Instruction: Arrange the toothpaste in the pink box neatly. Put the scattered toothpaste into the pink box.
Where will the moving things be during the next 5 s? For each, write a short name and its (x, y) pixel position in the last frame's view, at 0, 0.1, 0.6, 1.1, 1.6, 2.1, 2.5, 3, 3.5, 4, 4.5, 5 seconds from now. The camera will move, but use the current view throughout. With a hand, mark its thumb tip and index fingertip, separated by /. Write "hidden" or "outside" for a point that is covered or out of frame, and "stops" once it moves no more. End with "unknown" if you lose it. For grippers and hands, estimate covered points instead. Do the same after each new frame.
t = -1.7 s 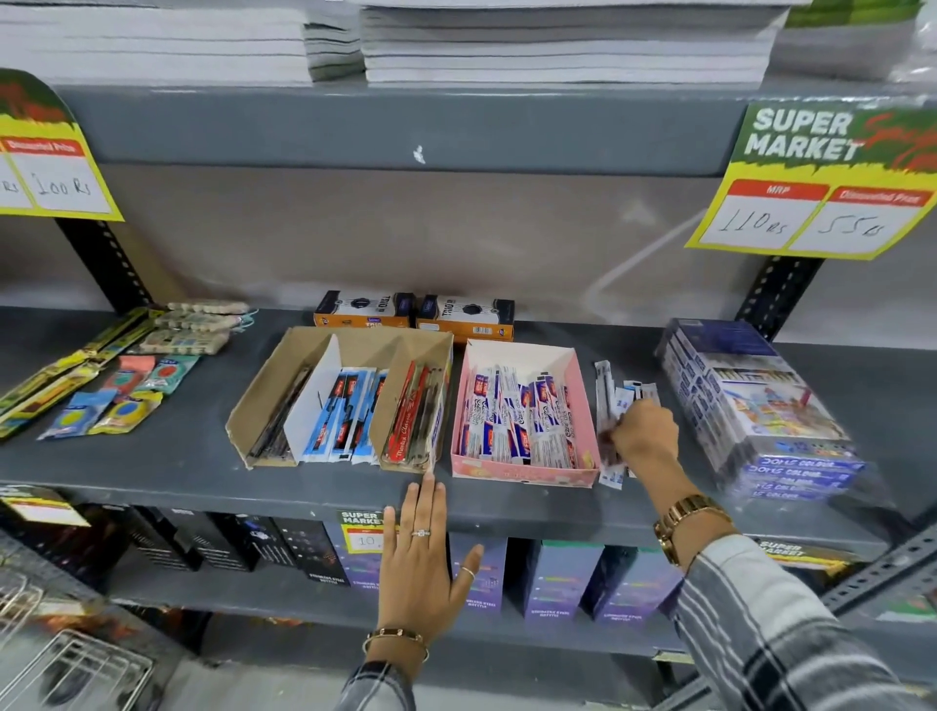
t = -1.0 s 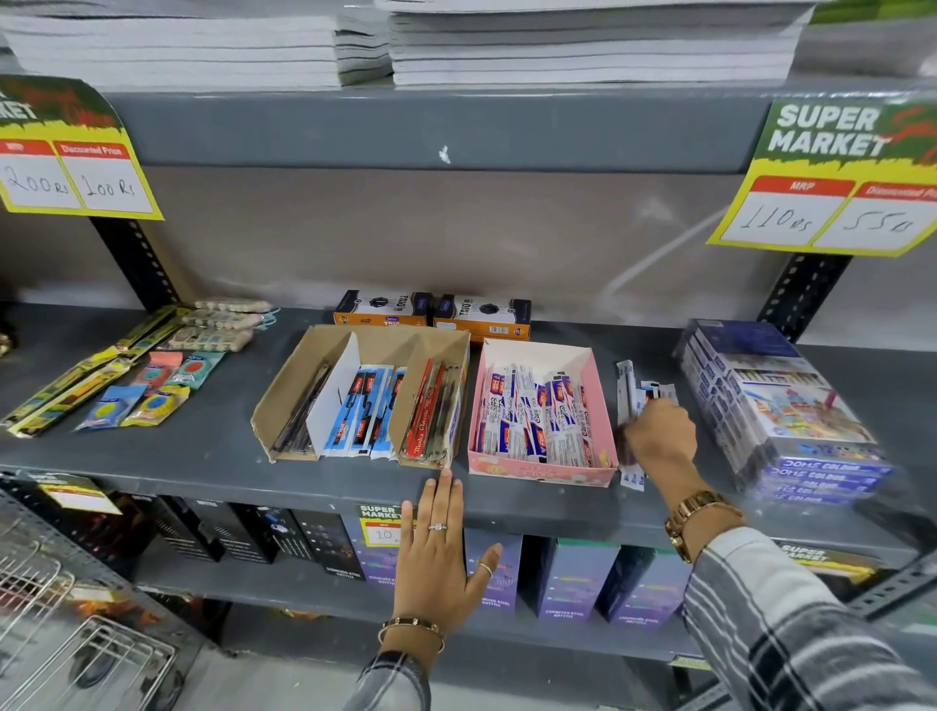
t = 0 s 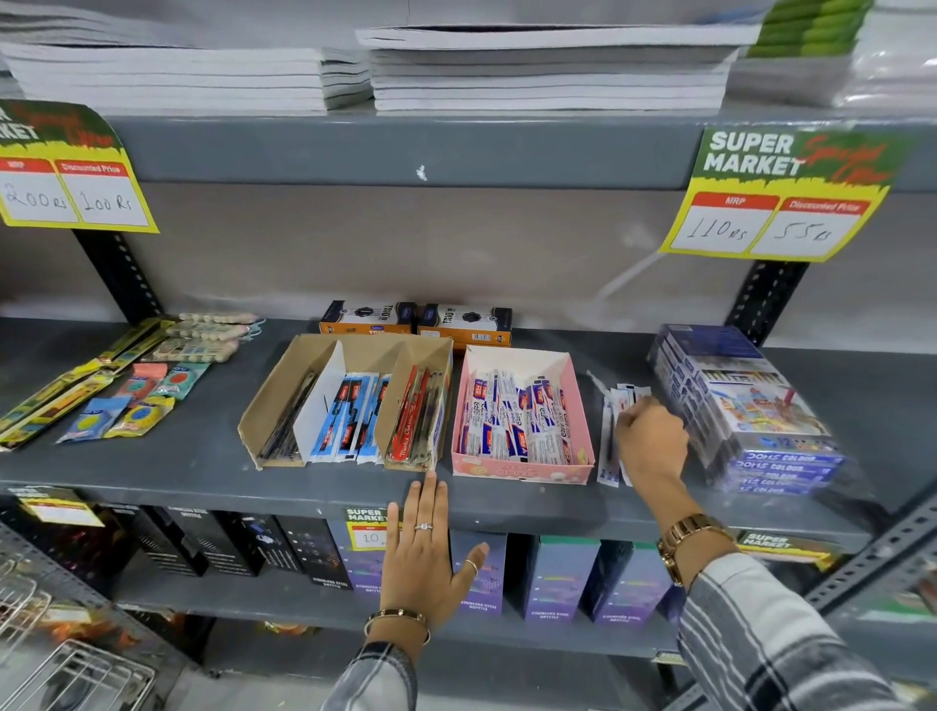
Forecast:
white and purple toothpaste packet: (612, 405) (611, 407) (609, 405) (541, 389) (522, 412) (528, 413) hidden hidden hidden hidden hidden hidden
white and purple toothpaste packet: hidden hidden hidden hidden (615, 432) (615, 432) (615, 432) (626, 426) (632, 405) (589, 367) (542, 409) (539, 410)
left hand: (482, 521)/(433, 503) (481, 521)/(433, 505) (482, 521)/(436, 497) (465, 525)/(420, 468) (469, 532)/(420, 468) (473, 543)/(421, 476) (485, 598)/(447, 519) (503, 586)/(464, 512) (511, 589)/(468, 514) (480, 522)/(440, 531) (486, 575)/(441, 509) (489, 572)/(443, 504)
right hand: (632, 414)/(637, 418) (624, 426)/(626, 430) (627, 427)/(627, 420) (566, 410)/(568, 408) (524, 413)/(541, 419) (541, 407)/(546, 405) (627, 426)/(629, 425) (625, 446)/(638, 439) (640, 428)/(644, 427) (600, 394)/(596, 389) (546, 414)/(553, 412) (540, 413)/(557, 408)

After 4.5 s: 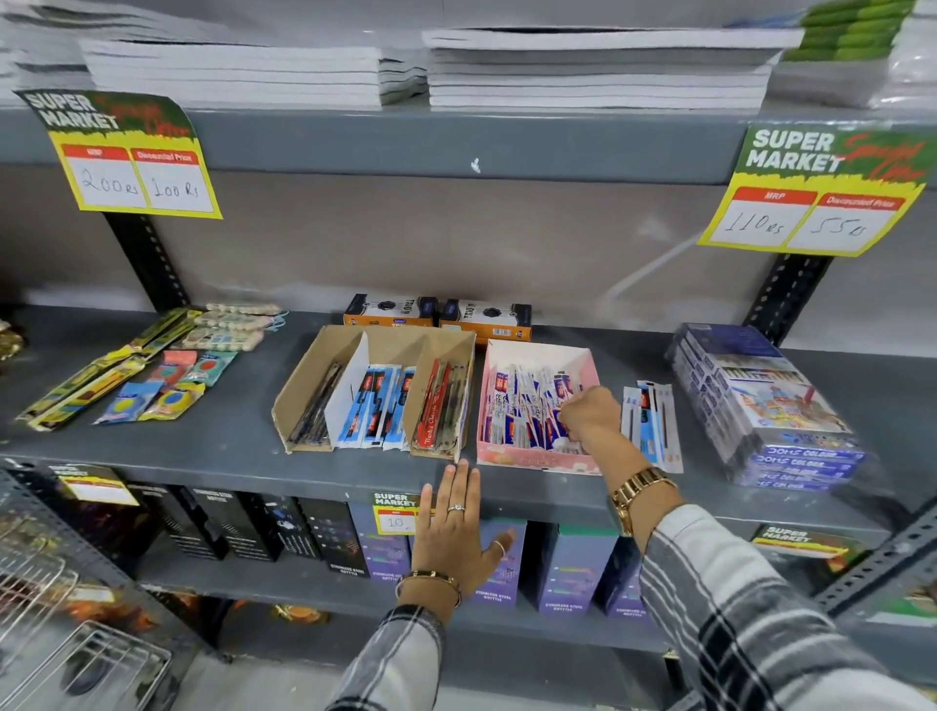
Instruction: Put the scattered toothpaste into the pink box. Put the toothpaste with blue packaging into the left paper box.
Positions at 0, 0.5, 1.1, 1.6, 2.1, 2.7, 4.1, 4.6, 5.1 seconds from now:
blue toothpaste packet: (647, 425) (647, 425) (647, 425) (645, 415) (648, 397) (594, 357) (398, 390) (400, 406) (400, 406)
left hand: (509, 560)/(465, 496) (511, 558)/(467, 491) (527, 562)/(487, 494) (534, 578)/(497, 507) (536, 596)/(500, 519) (477, 514)/(435, 495) (356, 512)/(319, 458) (382, 530)/(336, 467) (502, 558)/(458, 501)
right hand: (568, 407)/(574, 406) (562, 406)/(578, 401) (644, 431)/(658, 427) (633, 440)/(649, 430) (663, 435)/(661, 433) (593, 397)/(592, 394) (386, 407)/(389, 399) (431, 387)/(432, 383) (595, 399)/(592, 393)

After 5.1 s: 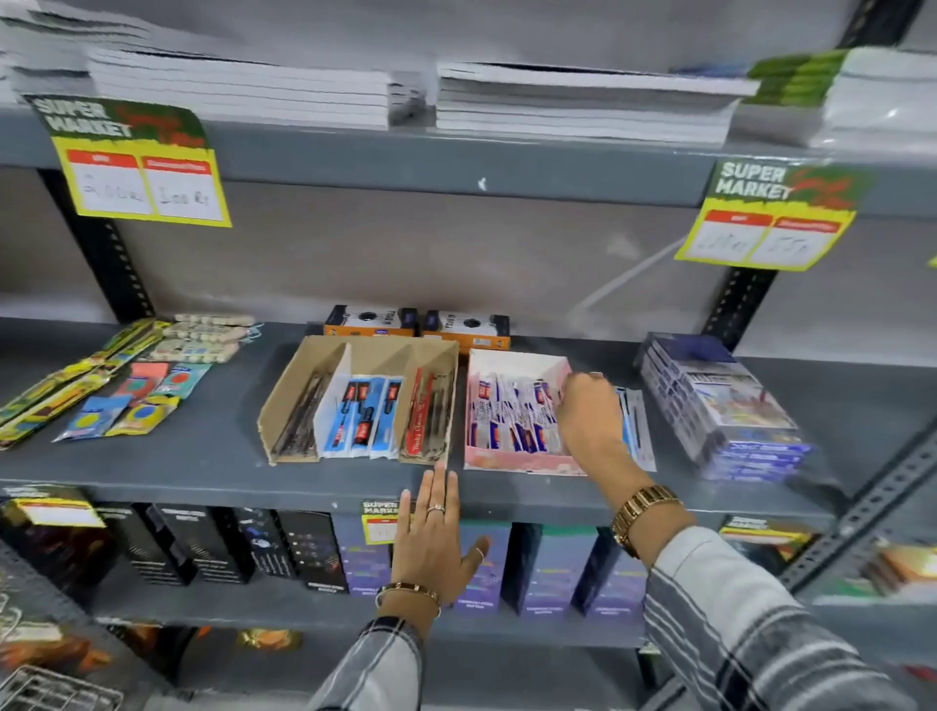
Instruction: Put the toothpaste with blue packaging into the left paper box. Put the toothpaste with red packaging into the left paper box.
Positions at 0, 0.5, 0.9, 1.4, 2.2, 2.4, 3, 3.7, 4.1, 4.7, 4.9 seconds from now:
blue toothpaste packet: (628, 424) (628, 424) (618, 414) (617, 398) (416, 375) (375, 389) (372, 399) (380, 412) stops
left hand: (491, 560)/(447, 507) (519, 556)/(468, 507) (516, 567)/(471, 499) (515, 574)/(472, 507) (379, 518)/(347, 470) (381, 516)/(345, 467) (370, 523)/(344, 467) (374, 520)/(344, 467) (434, 519)/(400, 468) (519, 571)/(492, 507) (527, 571)/(495, 503)
right hand: (576, 403)/(572, 397) (626, 441)/(632, 429) (624, 439)/(636, 426) (622, 434)/(637, 433) (428, 392)/(423, 388) (389, 392)/(381, 393) (370, 403)/(371, 402) (398, 386)/(390, 381) (517, 399)/(513, 377) (633, 441)/(642, 421) (636, 445)/(644, 427)

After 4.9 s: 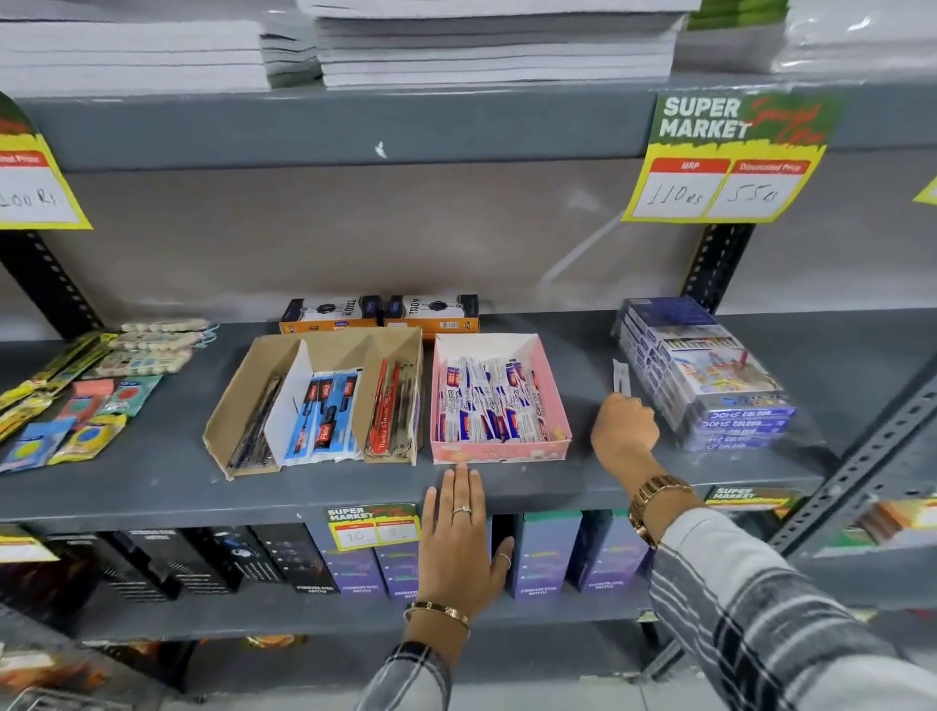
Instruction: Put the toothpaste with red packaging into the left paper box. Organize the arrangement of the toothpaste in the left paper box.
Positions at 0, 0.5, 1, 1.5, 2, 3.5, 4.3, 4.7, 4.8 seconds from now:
white and purple toothpaste packet: (622, 386) (570, 383) (575, 371) (516, 383) (514, 387) hidden hidden hidden hidden
left hand: (507, 564)/(469, 497) (512, 537)/(472, 460) (511, 536)/(473, 461) (510, 533)/(471, 458) (508, 533)/(471, 459) (510, 532)/(471, 457) (355, 532)/(322, 478) (339, 531)/(302, 478) (339, 532)/(302, 478)
right hand: (615, 422)/(623, 401) (591, 406)/(600, 396) (596, 379)/(591, 376) (535, 380)/(542, 381) (510, 392)/(519, 387) (498, 404)/(489, 388) (401, 399)/(379, 388) (387, 434)/(382, 429) (385, 435)/(383, 430)

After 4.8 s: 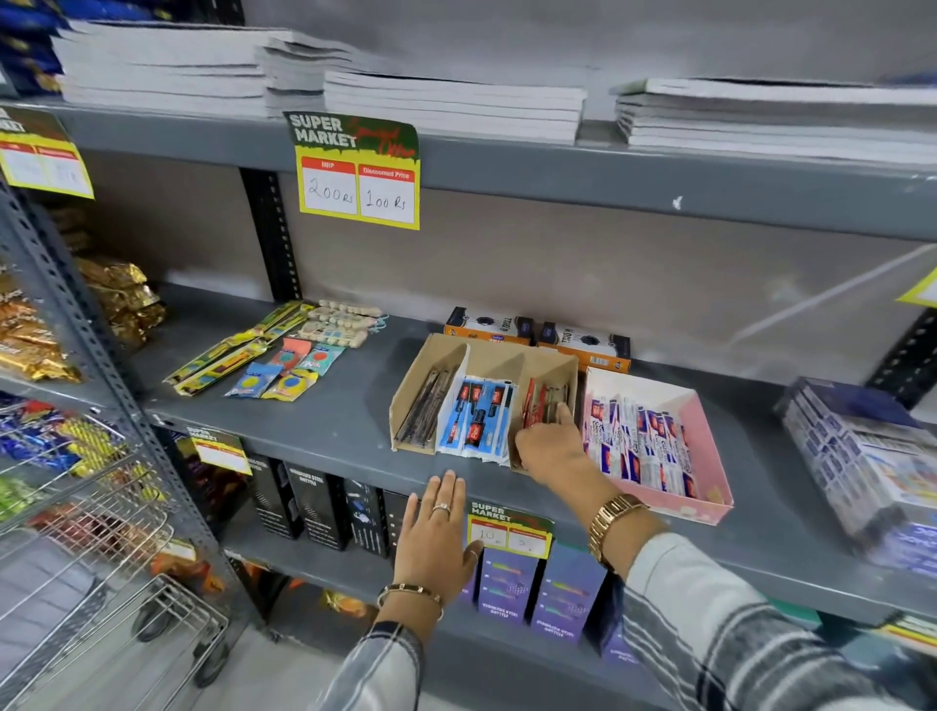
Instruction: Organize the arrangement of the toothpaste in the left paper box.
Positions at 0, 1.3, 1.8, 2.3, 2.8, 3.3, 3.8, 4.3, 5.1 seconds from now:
left hand: (480, 525)/(458, 466) (423, 513)/(408, 453) (424, 516)/(408, 450) (420, 523)/(409, 452) stops
right hand: (535, 448)/(529, 444) (527, 394)/(520, 392) (472, 444)/(467, 424) (463, 448)/(473, 422) (461, 450)/(475, 423) (487, 444)/(478, 432) (450, 433)/(472, 428) (456, 421)/(478, 408) (466, 423)/(484, 405)

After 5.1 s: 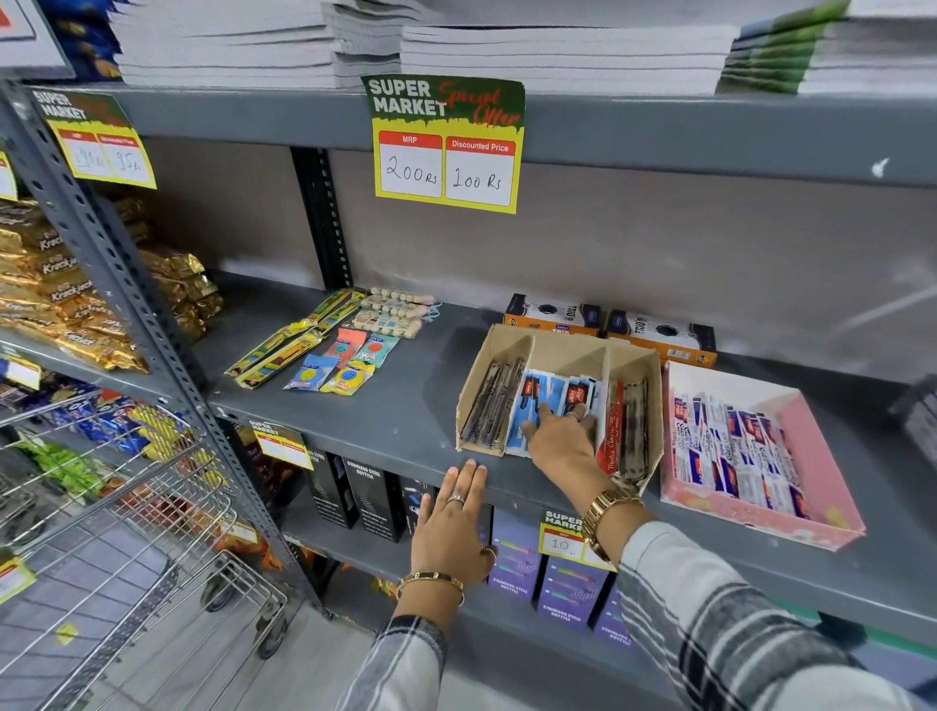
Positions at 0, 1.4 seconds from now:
right hand: (534, 422)/(553, 402) (546, 440)/(536, 378)

